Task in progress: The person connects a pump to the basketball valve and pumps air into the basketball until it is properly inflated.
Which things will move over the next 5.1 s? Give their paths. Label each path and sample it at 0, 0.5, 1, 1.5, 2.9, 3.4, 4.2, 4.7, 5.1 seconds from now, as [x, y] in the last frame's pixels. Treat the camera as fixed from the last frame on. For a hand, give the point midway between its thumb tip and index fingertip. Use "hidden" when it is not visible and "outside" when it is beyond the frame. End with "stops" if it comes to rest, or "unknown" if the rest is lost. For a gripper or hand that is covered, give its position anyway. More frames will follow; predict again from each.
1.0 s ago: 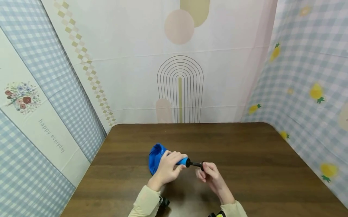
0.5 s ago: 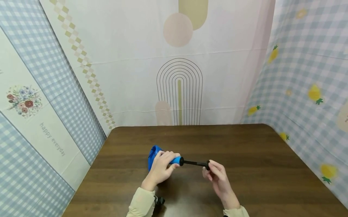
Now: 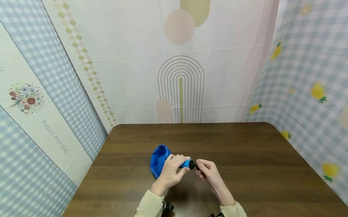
blue and black hand pump: [186, 164] [180, 160] [184, 160] [181, 160] [186, 157] [188, 162] [193, 154] [191, 149] [189, 149]
deflated blue basketball: [160, 161] [157, 157] [160, 157] [159, 157] [164, 155] [165, 157] [171, 150] [170, 149] [166, 153]
left hand: [191, 163] [184, 159] [189, 159] [186, 160] [190, 158] [193, 163] [196, 153] [196, 149] [193, 150]
right hand: [200, 166] [211, 165] [203, 165] [203, 165] [212, 167] [201, 168] [207, 158] [211, 153] [211, 153]

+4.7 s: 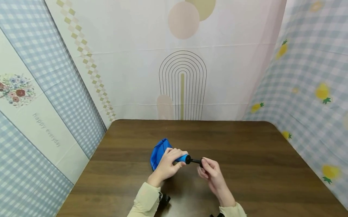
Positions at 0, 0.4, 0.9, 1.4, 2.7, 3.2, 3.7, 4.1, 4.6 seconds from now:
blue and black hand pump: [184, 159] [182, 158] [182, 159] [183, 157] [185, 152] [185, 150] [182, 155] [182, 155] [181, 157]
deflated blue basketball: [161, 156] [157, 159] [154, 160] [155, 160] [157, 156] [159, 156] [155, 159] [155, 160] [153, 161]
left hand: [189, 159] [186, 159] [189, 159] [188, 156] [190, 152] [191, 150] [187, 155] stops
right hand: [205, 166] [205, 166] [200, 164] [206, 162] [210, 156] [210, 154] unknown

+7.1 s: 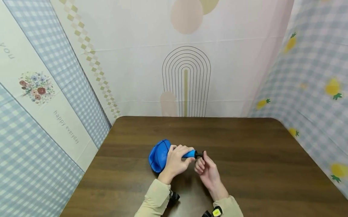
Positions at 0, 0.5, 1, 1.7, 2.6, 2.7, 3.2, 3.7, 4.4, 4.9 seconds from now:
blue and black hand pump: [190, 154] [189, 153] [188, 153] [199, 158] [190, 155] [188, 155] [190, 164] [189, 155] [189, 150] [194, 151]
left hand: [195, 153] [194, 153] [193, 154] [204, 159] [194, 155] [191, 155] [196, 163] [194, 155] [193, 149] [198, 151]
right hand: [209, 158] [216, 158] [219, 159] [222, 165] [226, 161] [227, 162] [208, 167] [214, 159] [224, 154] [220, 155]

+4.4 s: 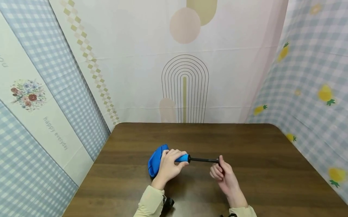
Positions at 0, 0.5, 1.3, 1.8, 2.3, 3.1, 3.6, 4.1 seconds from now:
blue and black hand pump: [186, 159] [191, 161] [186, 158] [188, 166] [189, 172] [194, 173] [197, 167] [198, 168]
deflated blue basketball: [159, 162] [162, 162] [159, 161] [158, 164] [162, 167] [163, 166] [167, 163] [166, 162]
left hand: [190, 158] [196, 161] [191, 159] [193, 167] [195, 171] [200, 173] [202, 167] [204, 168]
right hand: [221, 164] [217, 165] [217, 164] [210, 173] [208, 177] [208, 176] [221, 171] [217, 172]

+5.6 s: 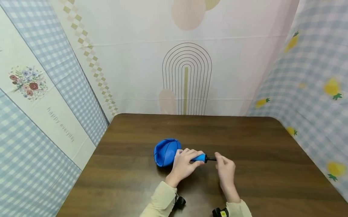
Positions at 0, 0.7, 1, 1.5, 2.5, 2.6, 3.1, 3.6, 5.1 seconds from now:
blue and black hand pump: [200, 158] [199, 154] [201, 147] [200, 146] [204, 146] [204, 146] [202, 145] [204, 139] [203, 137]
deflated blue basketball: [167, 153] [170, 149] [170, 146] [170, 146] [171, 146] [172, 146] [170, 146] [173, 142] [173, 142]
left hand: [205, 158] [205, 153] [205, 147] [205, 146] [208, 146] [209, 147] [207, 145] [208, 139] [208, 137]
right hand: [219, 160] [214, 157] [223, 150] [222, 149] unknown

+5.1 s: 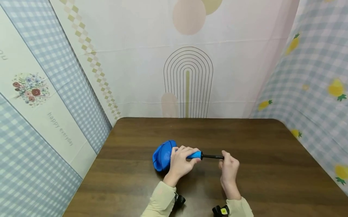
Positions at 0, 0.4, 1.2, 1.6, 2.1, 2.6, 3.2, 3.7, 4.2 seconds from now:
blue and black hand pump: [198, 155] [200, 156] [201, 158] [204, 149] [202, 148] [203, 147] [202, 149] [202, 149] [207, 154]
deflated blue basketball: [165, 156] [167, 156] [168, 156] [172, 151] [171, 150] [171, 151] [170, 150] [171, 151] [176, 151]
left hand: [204, 155] [205, 155] [206, 157] [209, 148] [208, 147] [208, 146] [207, 148] [207, 149] [212, 154]
right hand: [220, 157] [223, 158] [215, 159] [224, 150] [225, 149] [226, 148] [228, 150] [227, 151] [221, 154]

